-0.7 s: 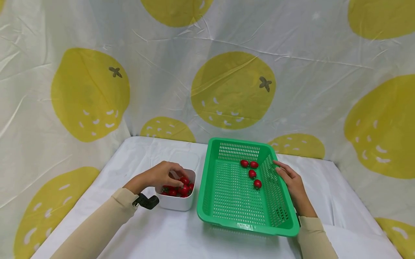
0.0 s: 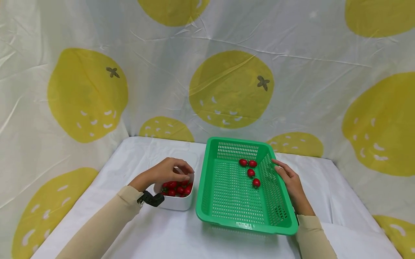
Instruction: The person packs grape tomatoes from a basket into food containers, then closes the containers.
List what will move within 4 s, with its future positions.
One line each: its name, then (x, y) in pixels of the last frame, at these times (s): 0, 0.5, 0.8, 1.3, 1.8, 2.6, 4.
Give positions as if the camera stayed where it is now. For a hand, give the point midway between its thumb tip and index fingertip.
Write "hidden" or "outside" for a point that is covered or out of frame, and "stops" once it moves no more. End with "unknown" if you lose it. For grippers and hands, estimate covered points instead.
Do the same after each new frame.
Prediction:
left hand: (195, 177) (208, 168) (218, 162) (236, 157) (250, 156) (263, 163) (266, 180)

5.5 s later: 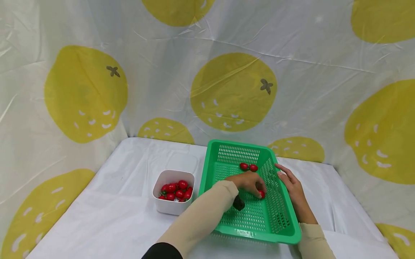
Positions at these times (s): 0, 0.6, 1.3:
red grape tomato: (261, 194) (262, 191) (265, 177)
left hand: (268, 196) (269, 192) (272, 178)

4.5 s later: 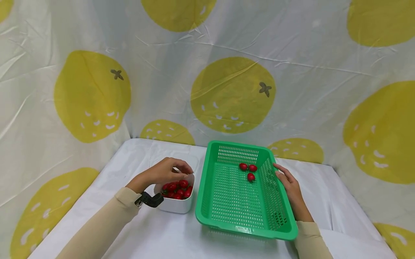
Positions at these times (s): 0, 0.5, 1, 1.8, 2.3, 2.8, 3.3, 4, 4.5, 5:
left hand: (193, 176) (218, 166) (242, 157) (263, 165) (260, 172) (259, 178) (259, 185) (260, 187) (264, 182) (257, 178)

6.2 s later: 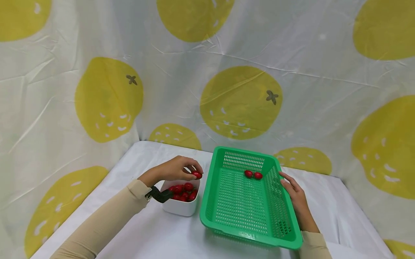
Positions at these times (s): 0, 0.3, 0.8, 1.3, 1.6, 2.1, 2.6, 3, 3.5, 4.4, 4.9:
red grape tomato: (197, 175) (190, 181) (189, 185) (189, 186) (189, 186) hidden hidden hidden hidden hidden hidden
left hand: (203, 178) (196, 183) (194, 184) (198, 181) (204, 177) (222, 168) (248, 161) (259, 160) (261, 164) (259, 174) (258, 177)

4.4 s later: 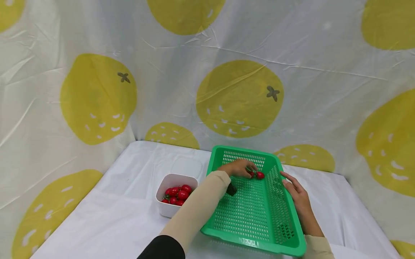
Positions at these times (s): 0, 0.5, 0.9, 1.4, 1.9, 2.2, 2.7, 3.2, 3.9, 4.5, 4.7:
red grape tomato: (251, 175) (254, 178) (257, 183) (262, 188) (264, 191) (264, 191) (264, 194) (264, 195) (264, 195) (263, 192) (263, 191)
left hand: (259, 175) (259, 178) (261, 183) (267, 187) (269, 191) (269, 192) (270, 195) (270, 197) (270, 197) (270, 195) (270, 194)

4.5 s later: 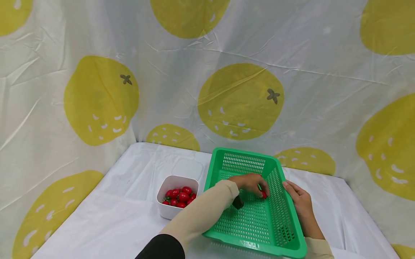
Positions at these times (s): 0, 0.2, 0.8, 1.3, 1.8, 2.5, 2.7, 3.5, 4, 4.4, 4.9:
red grape tomato: (264, 194) (264, 193) (266, 185) (254, 176) (231, 167) (193, 168) (185, 174) (171, 193) (173, 194) (173, 194) hidden
left hand: (271, 197) (271, 195) (273, 188) (261, 178) (236, 168) (197, 169) (189, 175) (174, 191) (174, 189) (184, 182) (209, 164)
right hand: (288, 181) (289, 183) (291, 190) (290, 181) stops

